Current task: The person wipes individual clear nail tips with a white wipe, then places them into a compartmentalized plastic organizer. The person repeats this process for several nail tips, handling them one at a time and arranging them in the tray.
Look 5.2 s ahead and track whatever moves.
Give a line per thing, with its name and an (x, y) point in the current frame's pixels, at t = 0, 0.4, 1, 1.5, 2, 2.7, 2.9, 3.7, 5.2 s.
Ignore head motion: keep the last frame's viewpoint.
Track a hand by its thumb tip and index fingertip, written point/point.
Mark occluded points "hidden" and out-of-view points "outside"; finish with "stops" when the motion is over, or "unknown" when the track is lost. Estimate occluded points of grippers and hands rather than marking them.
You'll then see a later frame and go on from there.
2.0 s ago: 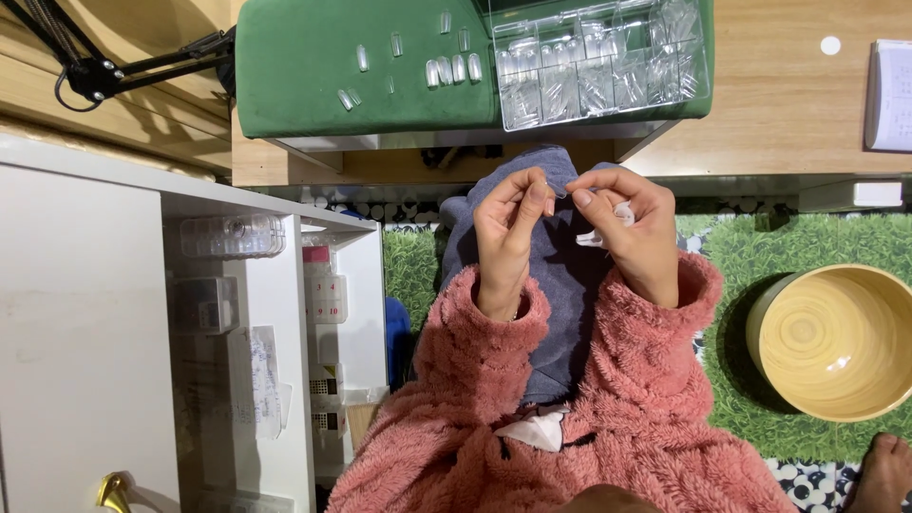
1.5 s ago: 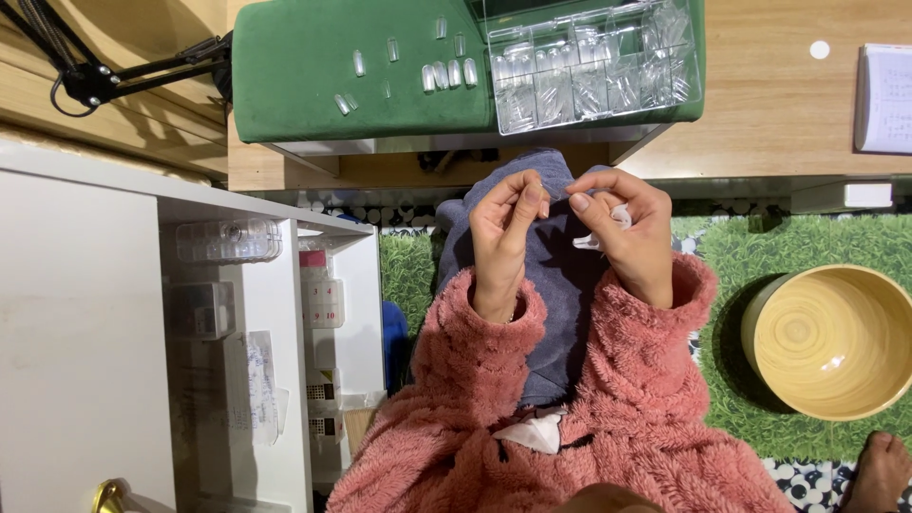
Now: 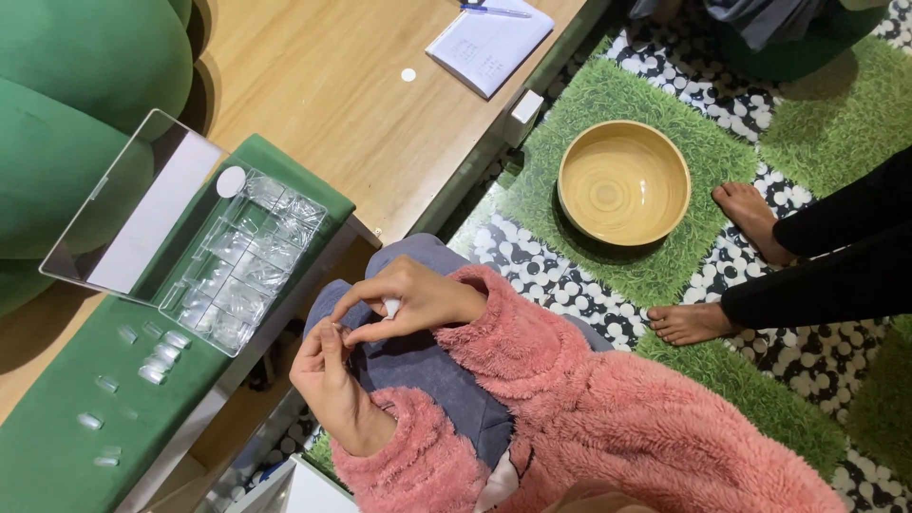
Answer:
white wipe: (390, 306) (378, 318) (348, 343) (326, 364) (321, 362) (334, 355) (337, 352) (365, 339) (317, 339)
clear nail tip: (339, 329) (332, 343) (308, 371) (288, 388) (288, 383) (297, 370) (298, 370) (305, 378) (314, 353)
left hand: (326, 324)/(342, 323) (326, 338)/(336, 336) (301, 365)/(312, 362) (284, 380)/(295, 369) (290, 369)/(310, 363) (298, 360)/(309, 350) (297, 361)/(309, 354) (298, 370)/(301, 366) (321, 347)/(324, 346)
right hand: (349, 342)/(335, 322) (338, 355)/(322, 334) (313, 379)/(297, 362) (292, 400)/(264, 388) (285, 398)/(263, 385) (293, 388)/(275, 373) (291, 385)/(278, 368) (318, 363)/(304, 339) (295, 341)/(288, 346)

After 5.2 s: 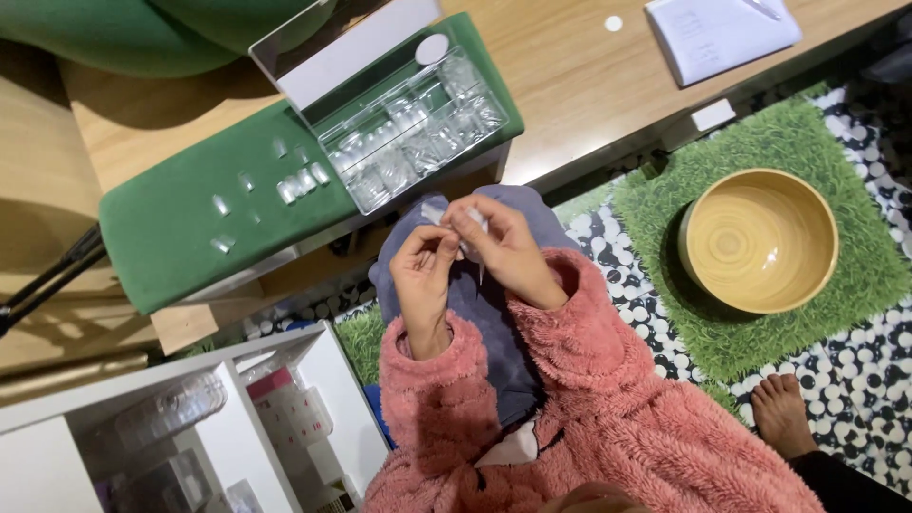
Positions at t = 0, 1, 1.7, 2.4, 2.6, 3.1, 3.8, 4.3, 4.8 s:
white wipe: (472, 222) (641, 244) (709, 261) (699, 293) (680, 298) (614, 328) (478, 304) (456, 277) (448, 258)
clear nail tip: (453, 234) (602, 232) (674, 241) hidden hidden hidden (402, 288) (390, 297) (306, 321)
left hand: (455, 232)/(456, 233) (610, 241)/(590, 215) (670, 250)/(654, 224) (625, 264)/(616, 258) (588, 261)/(584, 270) (523, 288)/(524, 289) (400, 284)/(399, 279) (359, 320)/(356, 312) (297, 322)/(306, 320)
right hand: (454, 213)/(443, 214) (638, 239)/(643, 200) (700, 255)/(698, 227) (674, 281)/(661, 254) (642, 286)/(631, 275) (559, 323)/(554, 299) (434, 313)/(421, 296) (411, 288)/(402, 275) (405, 263)/(393, 262)

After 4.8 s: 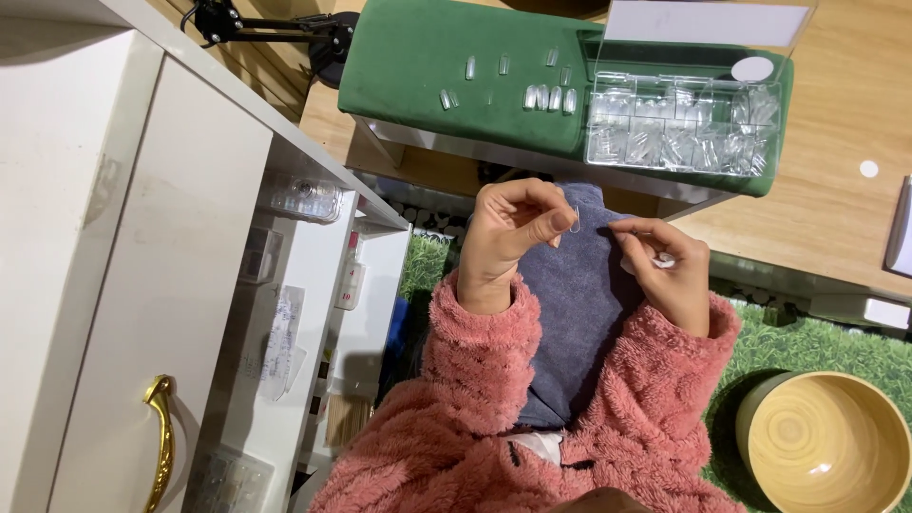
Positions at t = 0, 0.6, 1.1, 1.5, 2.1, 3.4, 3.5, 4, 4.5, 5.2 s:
white wipe: (663, 261) (678, 264) (668, 263) (674, 266) hidden hidden hidden hidden (626, 220) (713, 271)
clear nail tip: (574, 221) (582, 211) (599, 231) (583, 227) (473, 180) (449, 95) (449, 95) (454, 94) (545, 190) (688, 247)
left hand: (572, 217)/(568, 221) (579, 206)/(576, 210) (602, 231)/(593, 231) (584, 223)/(583, 227) (473, 176)/(476, 177) (413, 141)/(415, 132) (418, 141)/(418, 135) (416, 144)/(422, 146) (542, 175)/(537, 182) (698, 226)/(685, 231)
right hand: (615, 236)/(609, 228) (628, 233)/(627, 224) (618, 235)/(615, 225) (622, 238)/(616, 224) (477, 193)/(473, 165) (452, 102)/(450, 86) (451, 103)/(451, 87) (461, 108)/(463, 77) (635, 221)/(619, 193) (687, 247)/(683, 243)

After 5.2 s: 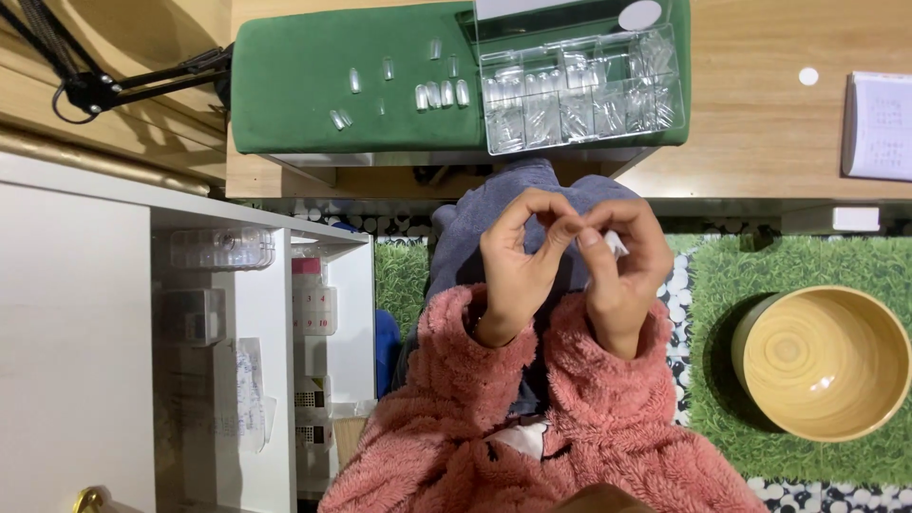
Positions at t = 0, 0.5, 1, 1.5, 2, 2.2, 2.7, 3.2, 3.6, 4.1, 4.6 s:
white wipe: (614, 244) (700, 303) (581, 369) (674, 301) (662, 235) (649, 240) (625, 236) (584, 239) (579, 238) hidden hidden
clear nail tip: (581, 225) hidden hidden hidden (603, 223) (594, 226) (572, 226) (569, 220) (522, 198) (362, 186) (334, 109)
left hand: (581, 205)/(572, 211) (460, 187)/(463, 191) (419, 241)/(425, 242) (563, 236)/(575, 214) (619, 221)/(625, 207) (596, 216)/(614, 217) (569, 218)/(575, 211) (560, 214)/(567, 207) (520, 197)/(521, 192) (343, 186)/(355, 170) (281, 191)/(251, 172)
right hand: (583, 224)/(581, 220) (641, 280)/(636, 269) (509, 363)/(515, 367) (607, 252)/(609, 244) (600, 232)/(603, 219) (579, 233)/(590, 227) (641, 224)/(643, 177) (574, 215)/(589, 183) (535, 211)/(542, 179) (374, 194)/(353, 164) (342, 119)/(328, 98)

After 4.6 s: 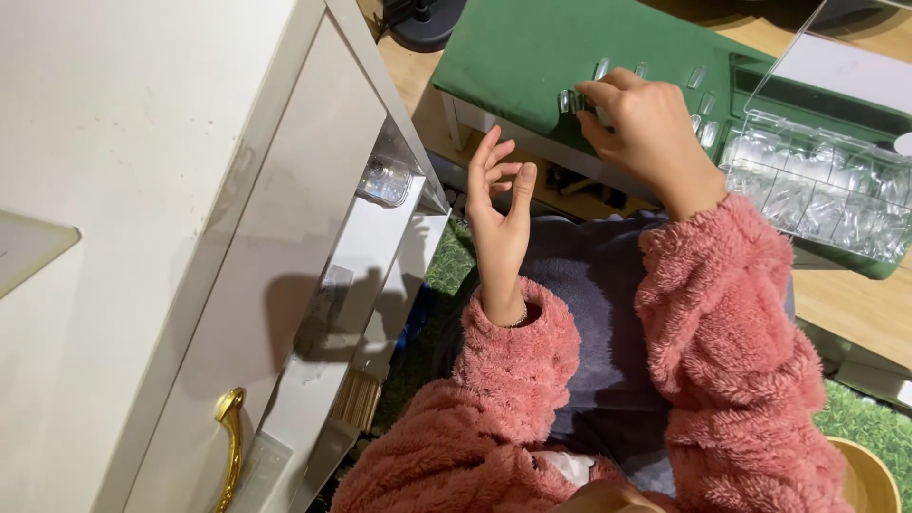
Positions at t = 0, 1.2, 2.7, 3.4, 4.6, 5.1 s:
white wipe: hidden (668, 133) hidden hidden (837, 328) (814, 334)
clear nail tip: (581, 101) (634, 115) hidden hidden hidden hidden
left hand: (527, 167)/(497, 132) (548, 176)/(519, 138) (694, 211)/(682, 172) (695, 214)/(686, 176) (816, 315)/(808, 311) (819, 314)/(808, 309)
right hand: (585, 115)/(582, 87) (625, 132)/(634, 95) (860, 182)/(873, 185) (894, 192)/(885, 195) (850, 308)/(881, 257) (819, 309)/(833, 269)

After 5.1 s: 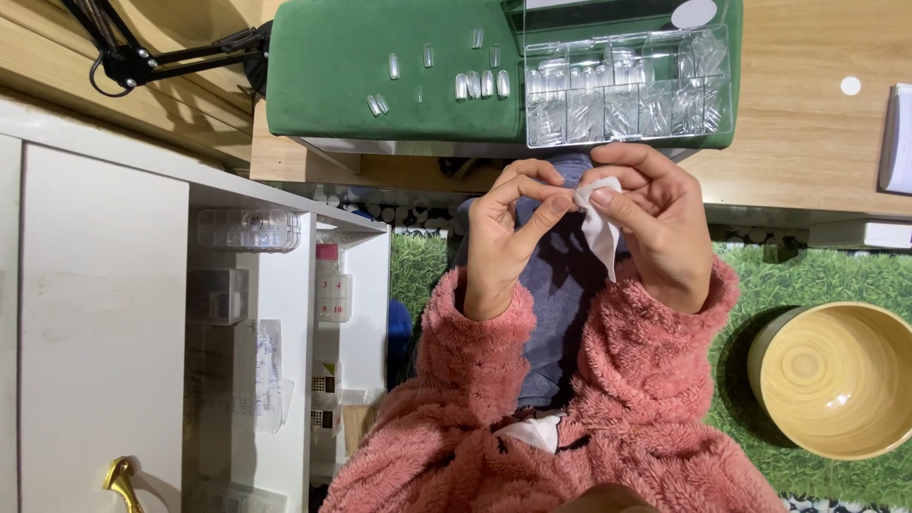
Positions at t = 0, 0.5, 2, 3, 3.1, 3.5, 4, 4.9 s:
white wipe: (600, 217) (624, 212) (622, 230) (632, 233) (636, 233) (623, 207) (568, 195) (516, 170)
clear nail tip: (579, 200) (561, 205) (581, 217) (587, 218) (597, 214) (569, 199) (520, 174) (467, 153)
left hand: (570, 199)/(568, 198) (554, 201)/(556, 200) (580, 227)/(584, 223) (611, 241)/(606, 236) (600, 228)/(595, 223) (555, 203)/(549, 204) (516, 175)/(528, 164) (452, 151)/(407, 103)
right hand: (588, 194)/(595, 153) (608, 194)/(601, 165) (586, 213)/(591, 211) (595, 215)/(593, 211) (603, 206)/(600, 203) (587, 199)/(615, 166) (521, 186)/(521, 163) (480, 166)/(475, 138)

